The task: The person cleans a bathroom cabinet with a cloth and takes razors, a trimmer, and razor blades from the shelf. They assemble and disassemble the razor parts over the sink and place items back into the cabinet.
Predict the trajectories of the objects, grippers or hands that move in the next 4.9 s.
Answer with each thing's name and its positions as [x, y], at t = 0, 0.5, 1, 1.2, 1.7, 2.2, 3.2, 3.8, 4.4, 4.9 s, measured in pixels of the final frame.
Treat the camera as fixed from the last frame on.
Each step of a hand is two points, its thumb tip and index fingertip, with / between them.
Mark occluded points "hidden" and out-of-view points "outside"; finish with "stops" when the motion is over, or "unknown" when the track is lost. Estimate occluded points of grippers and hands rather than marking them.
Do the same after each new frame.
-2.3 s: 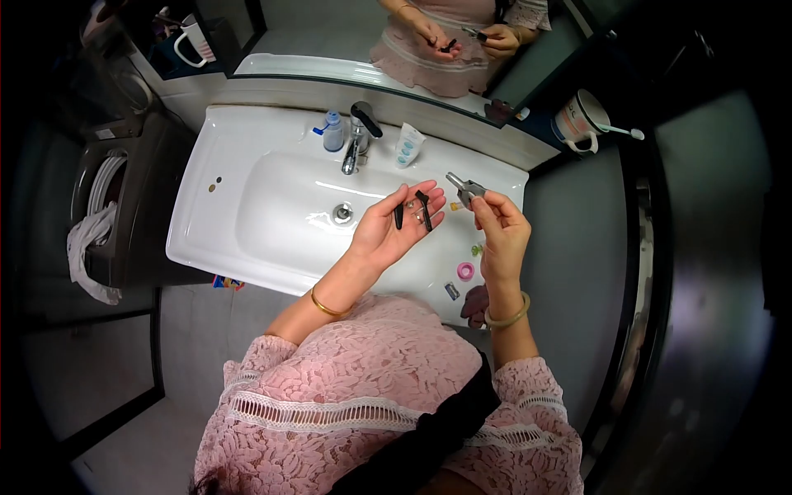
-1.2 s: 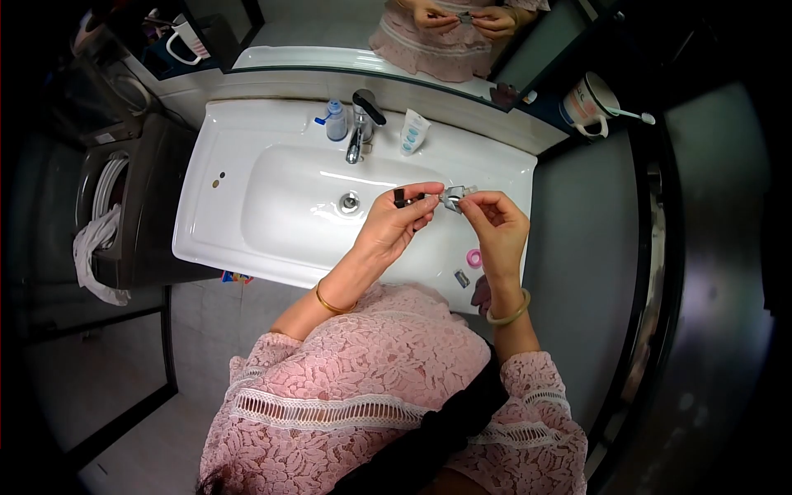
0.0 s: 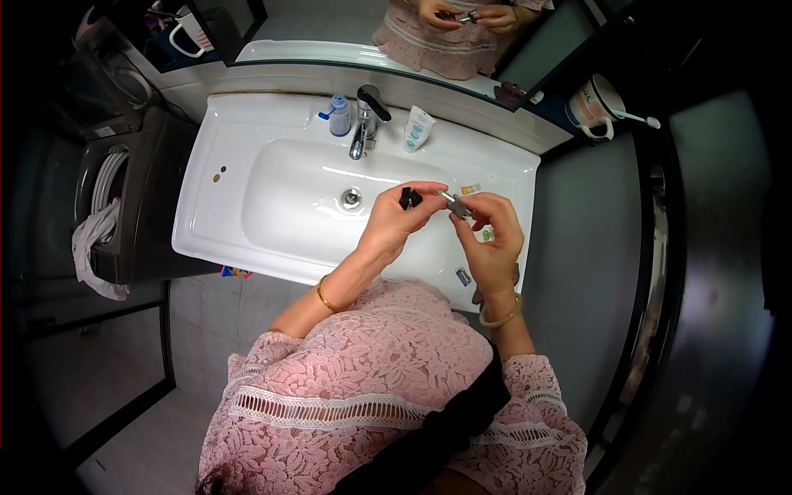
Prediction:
silver metal trimmer head: [457, 205] [447, 205] [451, 207] [450, 210] [438, 211] [441, 214] [523, 188] [611, 148] hidden hidden
bunch of black razor parts: [410, 198] [400, 196] [403, 201] [405, 203] [405, 201] [417, 221] [420, 217] [408, 220] [399, 229] [388, 226]
left hand: [437, 195]/[444, 188] [430, 193]/[435, 189] [430, 195]/[437, 192] [437, 205]/[439, 196] [424, 194]/[434, 202] [430, 201]/[431, 220] [420, 181]/[461, 194] [406, 189]/[442, 198] [397, 198]/[431, 207] [379, 198]/[414, 203]
right hand: [457, 217]/[467, 201] [452, 220]/[465, 196] [458, 216]/[463, 201] [447, 219]/[455, 202] [466, 211]/[461, 197] [449, 225]/[450, 206] [519, 205]/[520, 190] [635, 173]/[648, 163] unknown

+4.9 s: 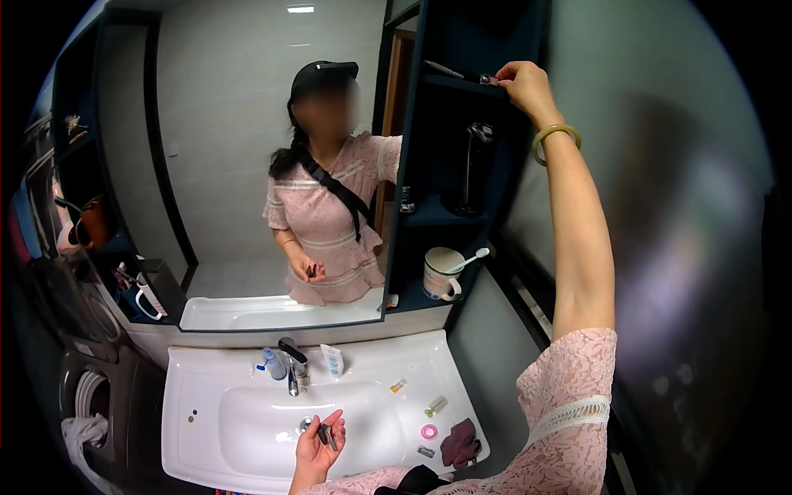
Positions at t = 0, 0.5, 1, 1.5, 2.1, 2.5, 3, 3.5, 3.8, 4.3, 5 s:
bunch of black razor parts: [327, 434] [325, 427] [316, 415] [320, 406] [321, 432] [329, 436] [327, 448] [327, 450] [332, 444] [334, 441] [318, 449]
small white and green packet: [436, 406] [436, 406] [436, 406] [436, 406] [436, 406] [436, 406] [437, 404] [440, 401] [438, 388] [491, 266] [493, 78]
left hand: [313, 417]/[339, 414] [314, 408]/[338, 404] [304, 399]/[325, 386] [306, 386]/[327, 370] [316, 417]/[329, 414] [321, 423]/[340, 418] [325, 432]/[330, 425] [321, 433]/[325, 426] [329, 428]/[335, 424] [332, 429]/[339, 424] [316, 433]/[322, 431]
right hand: [502, 81]/[499, 77] [503, 77]/[502, 70] [484, 109]/[482, 97] [354, 401]/[351, 394] [435, 440]/[437, 437] [428, 441]/[433, 433] [433, 405]/[445, 410] [439, 401]/[445, 407] [439, 392]/[445, 392] [511, 274]/[514, 263] [506, 77]/[506, 72]

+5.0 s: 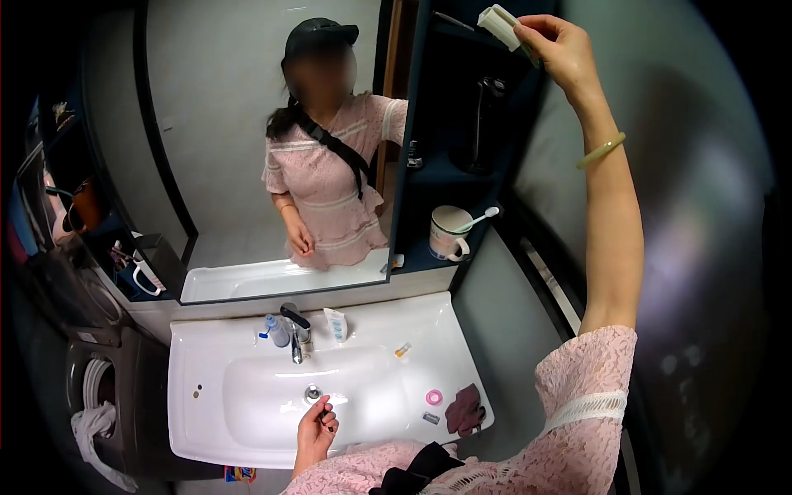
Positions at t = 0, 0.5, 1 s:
small white and green packet: [505, 28] [448, 150] [437, 158]
right hand: [520, 27]/[519, 24] [456, 145]/[468, 145] [438, 145]/[459, 150]

